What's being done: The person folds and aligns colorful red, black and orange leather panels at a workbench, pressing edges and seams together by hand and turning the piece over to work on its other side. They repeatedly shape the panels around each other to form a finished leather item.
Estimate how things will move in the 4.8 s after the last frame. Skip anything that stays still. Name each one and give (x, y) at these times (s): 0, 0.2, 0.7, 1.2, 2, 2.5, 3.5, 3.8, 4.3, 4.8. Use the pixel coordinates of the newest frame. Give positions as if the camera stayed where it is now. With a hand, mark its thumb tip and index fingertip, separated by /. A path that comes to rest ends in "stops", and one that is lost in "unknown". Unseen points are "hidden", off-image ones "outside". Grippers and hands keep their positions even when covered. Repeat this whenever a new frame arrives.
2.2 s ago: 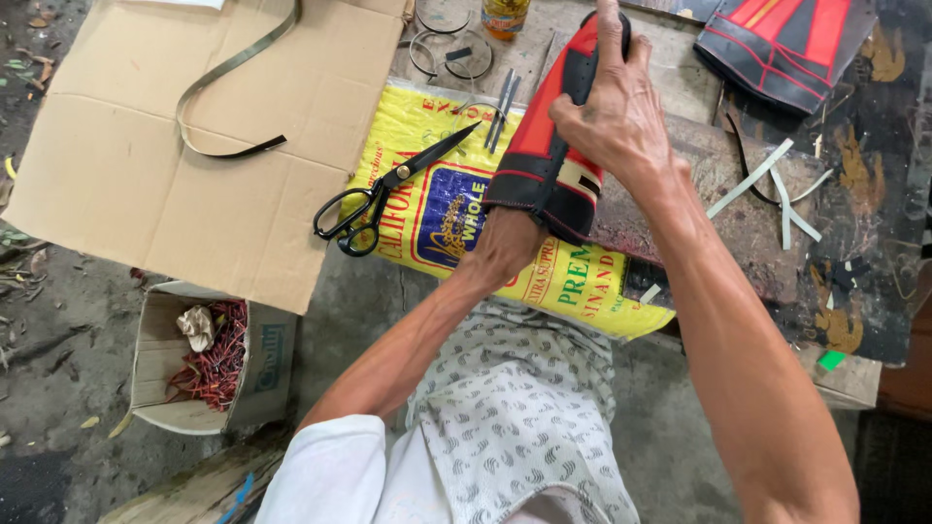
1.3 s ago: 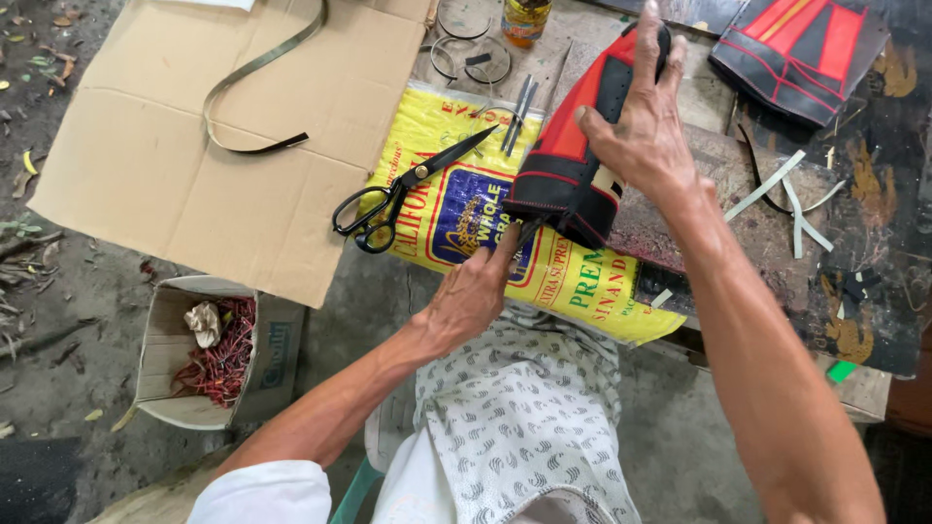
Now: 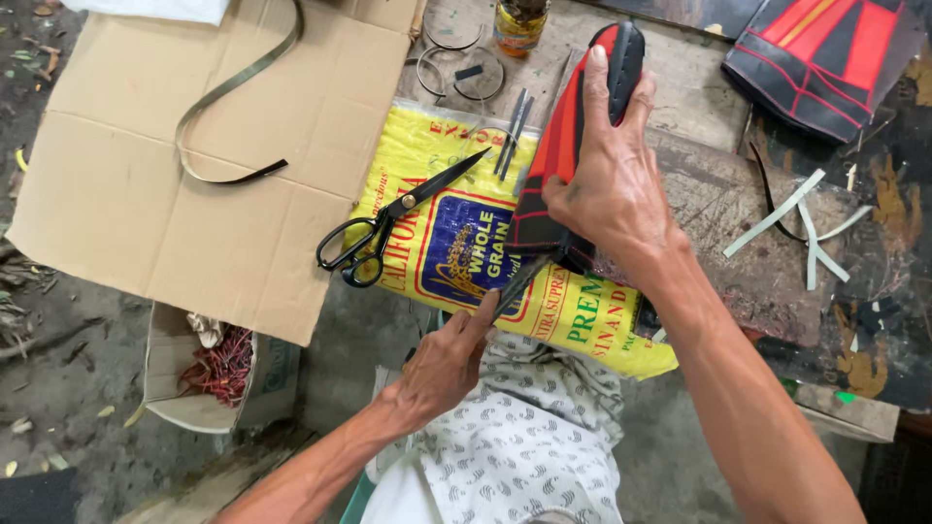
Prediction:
red, black and orange patchwork leather pouch: (571, 153) (572, 143) (564, 157) (571, 167) (562, 168) (566, 171) (584, 138) stops
wooden-handled hammer: (518, 284) (518, 274) (520, 272) hidden hidden (528, 334) (517, 269) (521, 264) (521, 267) (517, 270)
left hand: (485, 340)/(491, 288) (486, 326)/(495, 272) (507, 304)/(512, 247) (527, 293)/(534, 267) (560, 260)/(567, 229) (541, 279)/(548, 280) (518, 269)/(517, 236) (507, 296)/(508, 252) (498, 312)/(499, 269) (496, 312)/(498, 273)
right hand: (555, 185)/(609, 44) (562, 169)/(617, 28) (551, 177)/(606, 37) (552, 129)/outside (565, 127)/(576, 21) (572, 115)/(609, 38) (566, 142)/outside (571, 144)/outside (569, 139)/outside (569, 146)/(625, 5)

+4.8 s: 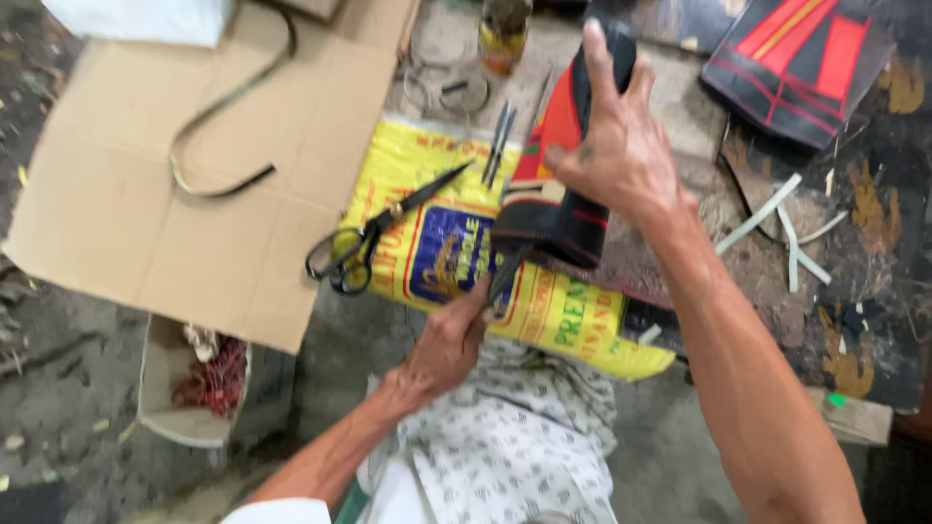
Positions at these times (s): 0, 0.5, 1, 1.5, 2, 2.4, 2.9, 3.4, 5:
red, black and orange patchwork leather pouch: (564, 148) (559, 153) (558, 162) (558, 172) (561, 166) (562, 170) (562, 168) (611, 165) (685, 159)
wooden-handled hammer: (505, 274) (504, 275) hidden hidden hidden hidden (504, 286) (502, 344) (393, 176)
left hand: (486, 315)/(487, 277) (495, 307)/(490, 272) (524, 277)/(529, 259) (535, 287)/(540, 278) (555, 262)/(563, 231) (526, 287)/(529, 266) (486, 331)/(485, 290) (460, 392)/(474, 342) (678, 127)/(690, 93)
right hand: (553, 154)/(600, 24) (550, 157)/(600, 19) (555, 162)/(603, 29) (548, 146)/(592, 24) (550, 149)/(597, 13) (553, 141)/(598, 7) (550, 146)/(593, 12) (618, 146)/(674, 10) (663, 255)/(669, 233)

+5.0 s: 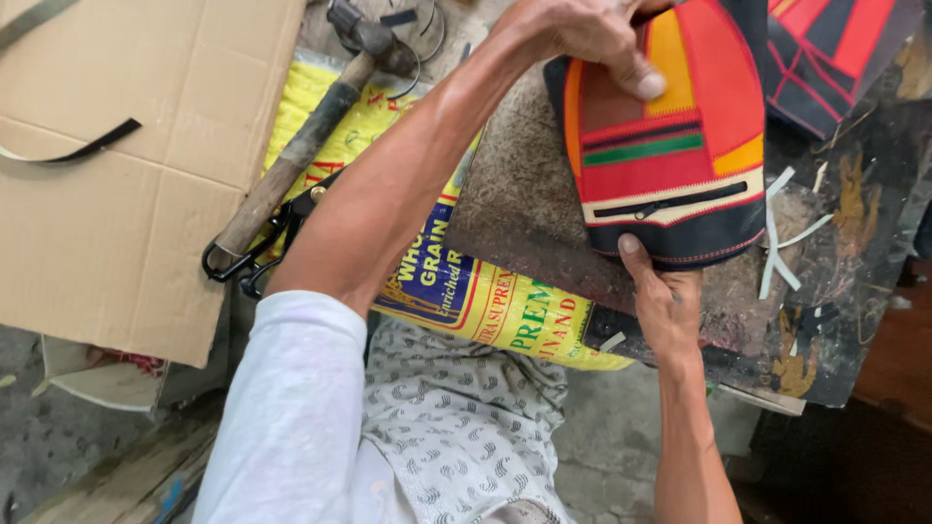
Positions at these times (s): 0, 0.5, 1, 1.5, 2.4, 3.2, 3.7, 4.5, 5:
red, black and orange patchwork leather pouch: (663, 131) (676, 150) (673, 166) (668, 162) (633, 233) (602, 238) (632, 231) (641, 229) (683, 196)
left hand: (662, 93)/(680, 45) (809, 58)/(742, 56) (787, 69)/(761, 34) (782, 49)/(751, 40) (730, 148)/(715, 116) (664, 161)/(676, 142) (737, 139)/(733, 122) (755, 149)/(741, 163) (653, 99)/(670, 76)
right hand: (625, 241)/(634, 214) (638, 241)/(633, 224) (615, 255)/(626, 231) (589, 255)/(601, 227) (587, 300)/(607, 257) (554, 288)/(570, 250) (565, 291)/(582, 257) (616, 280)/(634, 245) (741, 198)/(742, 162)

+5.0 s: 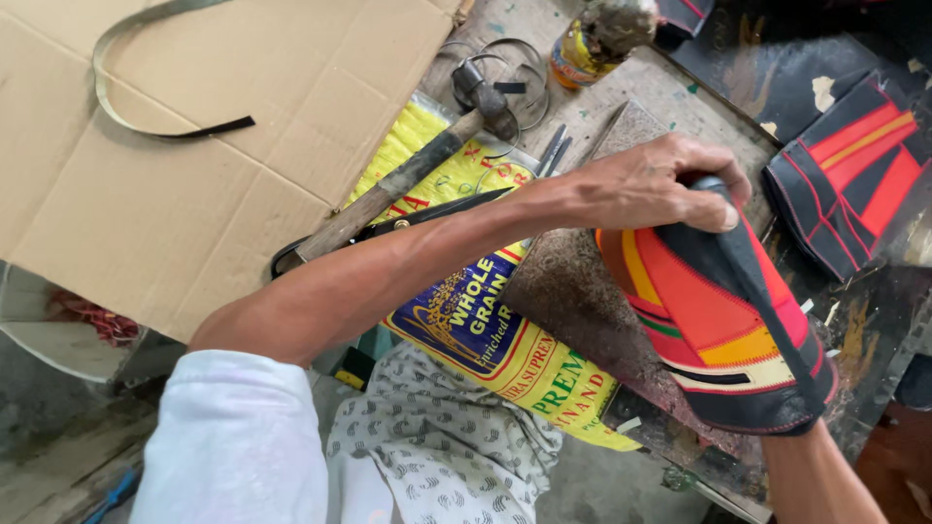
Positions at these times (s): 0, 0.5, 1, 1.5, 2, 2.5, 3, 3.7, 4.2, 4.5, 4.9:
red, black and orange patchwork leather pouch: (717, 306) (619, 347) (609, 348) (735, 271) (690, 311) (693, 309) (635, 333) (579, 320) (617, 323) (589, 323) (605, 322)
left hand: (725, 224)/(736, 204) (556, 365)/(571, 302) (546, 340)/(541, 247) (842, 354)/(846, 330) (723, 447)/(737, 422) (711, 431)/(775, 424) (595, 332)/(589, 194) (614, 234)/(580, 261) (612, 296)/(685, 230) (575, 291)/(671, 237) (581, 296)/(669, 201)
right hand: (763, 317)/(765, 283) (621, 368)/(644, 331) (582, 345)/(603, 290) (813, 284)/(801, 236) (689, 366)/(680, 326) (706, 338)/(684, 300) (578, 297)/(600, 228) (553, 336)/(576, 297) (560, 337)/(576, 296) (554, 332)/(572, 289) (563, 335)/(580, 289)

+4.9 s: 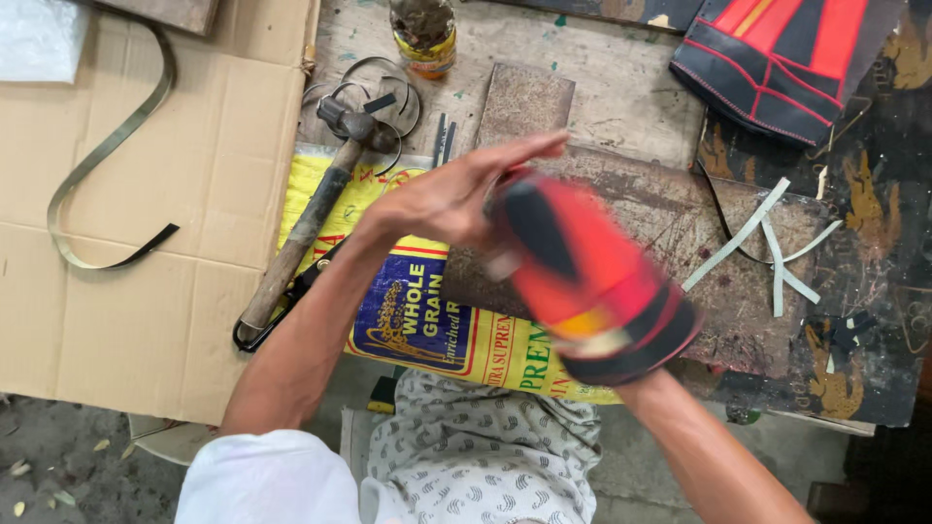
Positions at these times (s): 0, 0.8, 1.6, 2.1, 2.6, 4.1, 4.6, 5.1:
red, black and orange patchwork leather pouch: (590, 277) (634, 158) (569, 250) (664, 161) (672, 165) (639, 222) (639, 267) (569, 301)
left hand: (522, 266)/(575, 140) (619, 108)/(629, 69) (572, 146)/(555, 141) (649, 77)/(644, 60) unknown
right hand: (574, 301)/(573, 250) (603, 273)/(608, 241) (605, 375)/(615, 312) (650, 275)/(657, 245) (647, 275)/(647, 277) (599, 260)/(612, 213) (622, 274)/(619, 197) (561, 342)/(566, 263)

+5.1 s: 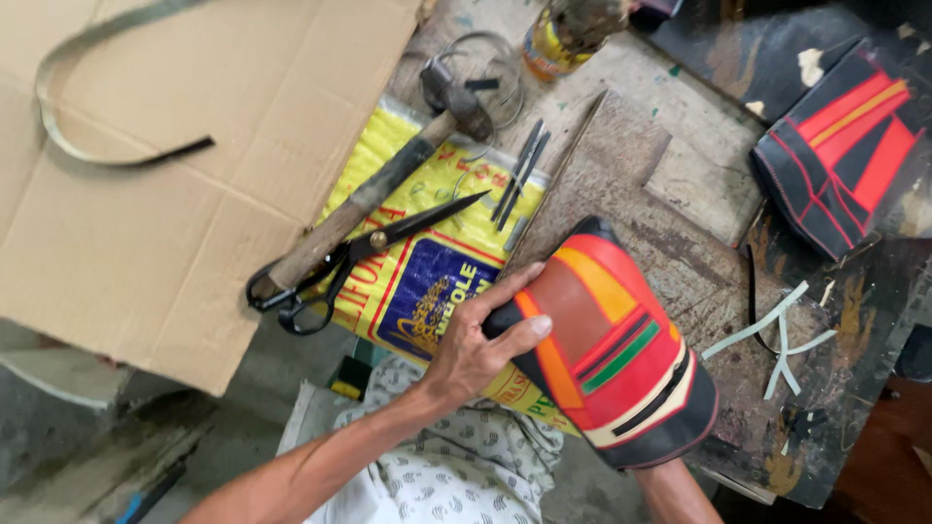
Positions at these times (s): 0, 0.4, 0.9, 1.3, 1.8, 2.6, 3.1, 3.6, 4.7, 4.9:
red, black and orange patchwork leather pouch: (604, 342) (609, 342) (670, 299) (694, 271) (678, 313) (656, 330) (699, 283) (612, 351) (593, 326) (659, 317)
left hand: (547, 321)/(539, 265) (514, 301)/(523, 265) (613, 425)/(679, 324) (701, 374)/(745, 314) (770, 429)/(775, 418) (709, 427)/(726, 386) (684, 439)/(661, 292) (621, 255)/(590, 253) (603, 253)/(560, 217) (607, 258)/(601, 234)
right hand: (588, 380)/(608, 305) (609, 378)/(627, 312) (690, 282)/(676, 236) (718, 294)/(701, 261) (732, 362)/(720, 317) (623, 373)/(625, 327) (683, 281)/(680, 234) (595, 261)/(603, 238) (587, 345)/(591, 319) (645, 329)/(647, 304)

